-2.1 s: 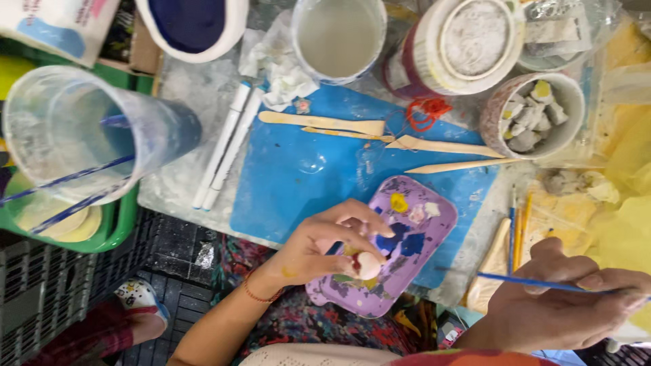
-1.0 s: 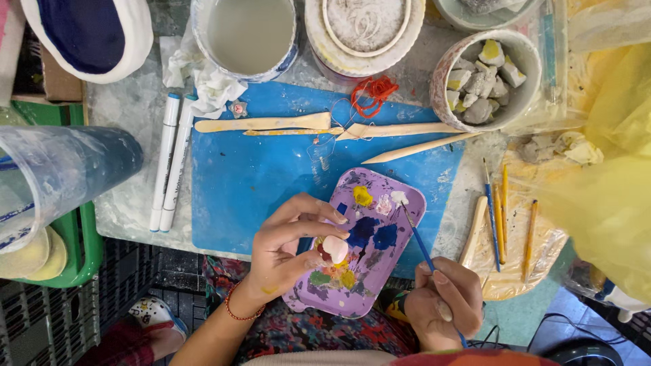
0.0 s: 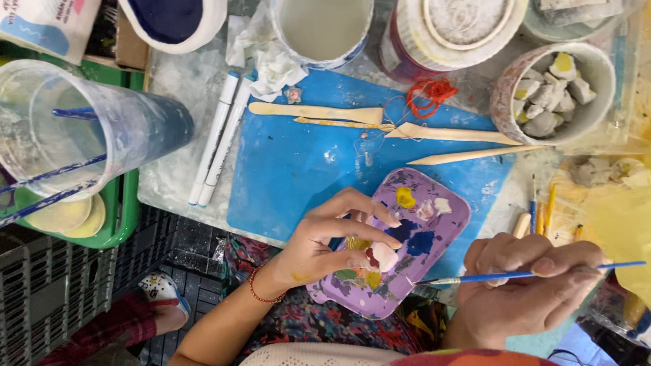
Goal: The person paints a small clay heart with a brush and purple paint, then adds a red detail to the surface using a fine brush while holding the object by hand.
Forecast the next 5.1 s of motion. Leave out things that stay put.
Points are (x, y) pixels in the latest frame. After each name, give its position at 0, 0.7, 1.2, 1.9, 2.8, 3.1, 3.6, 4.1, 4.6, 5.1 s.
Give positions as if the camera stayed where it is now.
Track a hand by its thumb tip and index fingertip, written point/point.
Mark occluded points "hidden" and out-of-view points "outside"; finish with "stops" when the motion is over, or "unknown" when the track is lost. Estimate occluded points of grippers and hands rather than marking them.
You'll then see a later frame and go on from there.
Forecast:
blue-handled fine paintbrush: (529, 273) (526, 285) (516, 276) (515, 279) (520, 281) (518, 289) (522, 291) (526, 311) (526, 311) (537, 300)
right hand: (597, 278)/(544, 267) (584, 296)/(553, 255) (579, 294)/(581, 257) (528, 273)/(593, 280) (568, 306)/(615, 292) (566, 311)/(602, 290) (582, 315)/(605, 281) (582, 345)/(511, 293) (595, 319)/(592, 268) (617, 322)/(624, 300)

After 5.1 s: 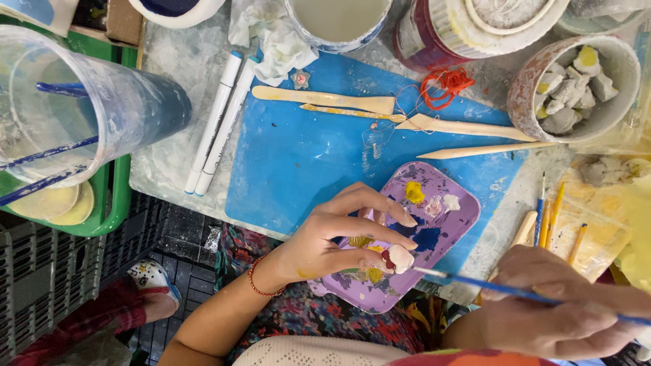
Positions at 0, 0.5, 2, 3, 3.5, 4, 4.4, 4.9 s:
small white and red clay heart: (398, 259) (405, 274) (407, 273) (407, 280) (408, 280) (408, 280) (406, 282) (405, 285)
blue-handled fine paintbrush: (534, 297) (540, 288) (549, 265) (551, 302) (548, 297) (553, 278) (559, 283) (551, 309)
left hand: (382, 278)/(403, 246) (389, 293)/(407, 262) (389, 293)/(409, 262) (389, 294)/(409, 265) (388, 295)/(410, 266) (387, 295)/(412, 266) (386, 295)/(414, 270) (386, 300)/(413, 273)
right hand: (613, 320)/(620, 299) (628, 298)/(593, 283) (614, 287)/(629, 261) (597, 293)/(639, 323) (612, 308)/(644, 279) (598, 299)/(639, 281) (596, 261)/outside (639, 337)/outside

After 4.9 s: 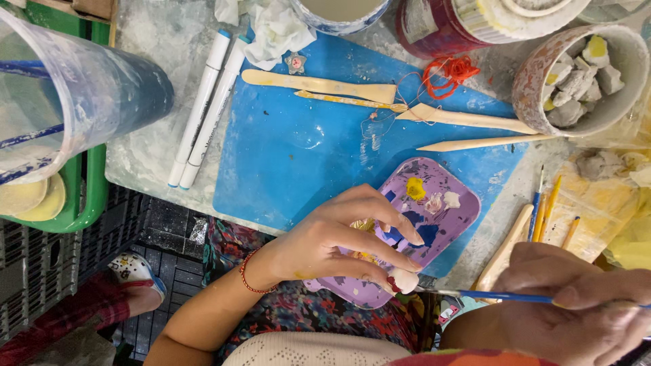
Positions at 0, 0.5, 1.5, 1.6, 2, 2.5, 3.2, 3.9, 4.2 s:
blue-handled fine paintbrush: (539, 299) (537, 300) (535, 284) (536, 274) (601, 278) (575, 277) (568, 251) (523, 273) (530, 285)
left hand: (383, 296)/(411, 269) (382, 297)/(409, 270) (382, 298)/(409, 271) (381, 298)/(407, 271) (381, 295)/(403, 268) (382, 289)/(391, 262) stops
right hand: (622, 326)/(634, 287) (642, 329)/(582, 287) (599, 291)/(609, 266) (605, 286)/(627, 261) outside/(629, 261) (593, 274)/(575, 257) (606, 268)/(578, 247) (590, 276)/(537, 268) (606, 298)/(579, 264)

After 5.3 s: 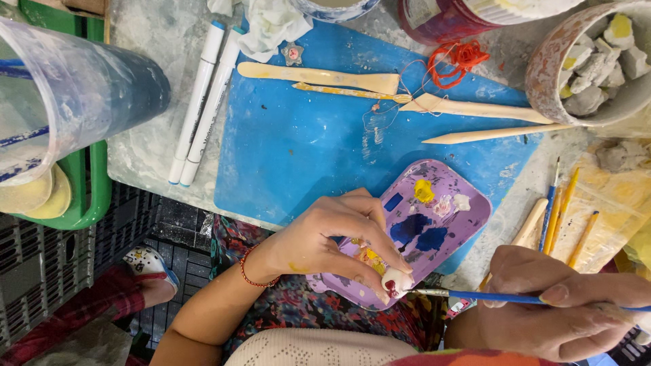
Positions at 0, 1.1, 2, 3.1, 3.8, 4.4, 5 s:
blue-handled fine paintbrush: (534, 300) (532, 315) (520, 332) (529, 310) (532, 315) stops
right hand: (599, 322)/(568, 285) (568, 308)/(555, 272) (533, 346)/(515, 324) (546, 293)/(555, 263) (543, 283)/(572, 264) (539, 279)/(579, 272) (535, 278)/(581, 276)

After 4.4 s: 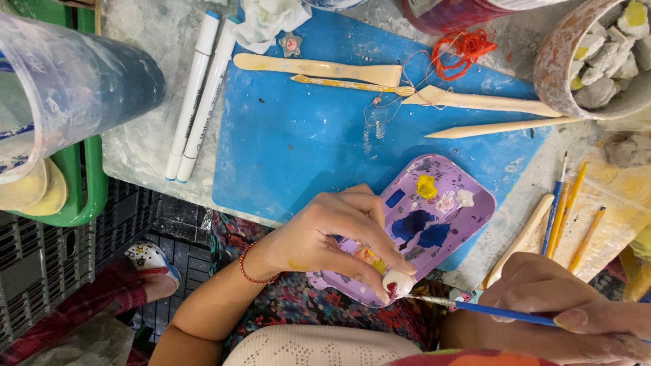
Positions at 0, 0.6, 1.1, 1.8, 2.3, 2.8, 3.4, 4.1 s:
blue-handled fine paintbrush: (531, 318) (532, 313) (534, 316) (537, 317) (533, 314) (527, 323) (535, 308) (533, 301)
right hand: (544, 276)/(586, 268) (540, 275)/(588, 273) (541, 275)/(594, 278) (544, 277)/(603, 284) (543, 277)/(607, 288) (544, 279)/(614, 296) (549, 283)/(628, 308) (562, 288)/(619, 305)

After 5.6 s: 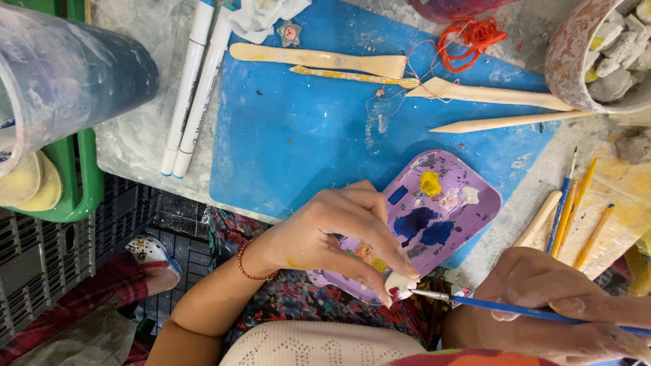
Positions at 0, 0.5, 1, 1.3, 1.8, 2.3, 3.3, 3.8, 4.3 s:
blue-handled fine paintbrush: (534, 313) (541, 320) (540, 304) (532, 312) (531, 306) (532, 308) (525, 321) (512, 336) (536, 317)
right hand: (562, 286)/(597, 288) (571, 291)/(598, 285) (586, 305)/(590, 284) (579, 310)/(574, 284) (581, 315)/(565, 285) (585, 320)/(558, 284) (593, 337)/(524, 317) (573, 343)/(522, 333) (593, 337)/(529, 326)

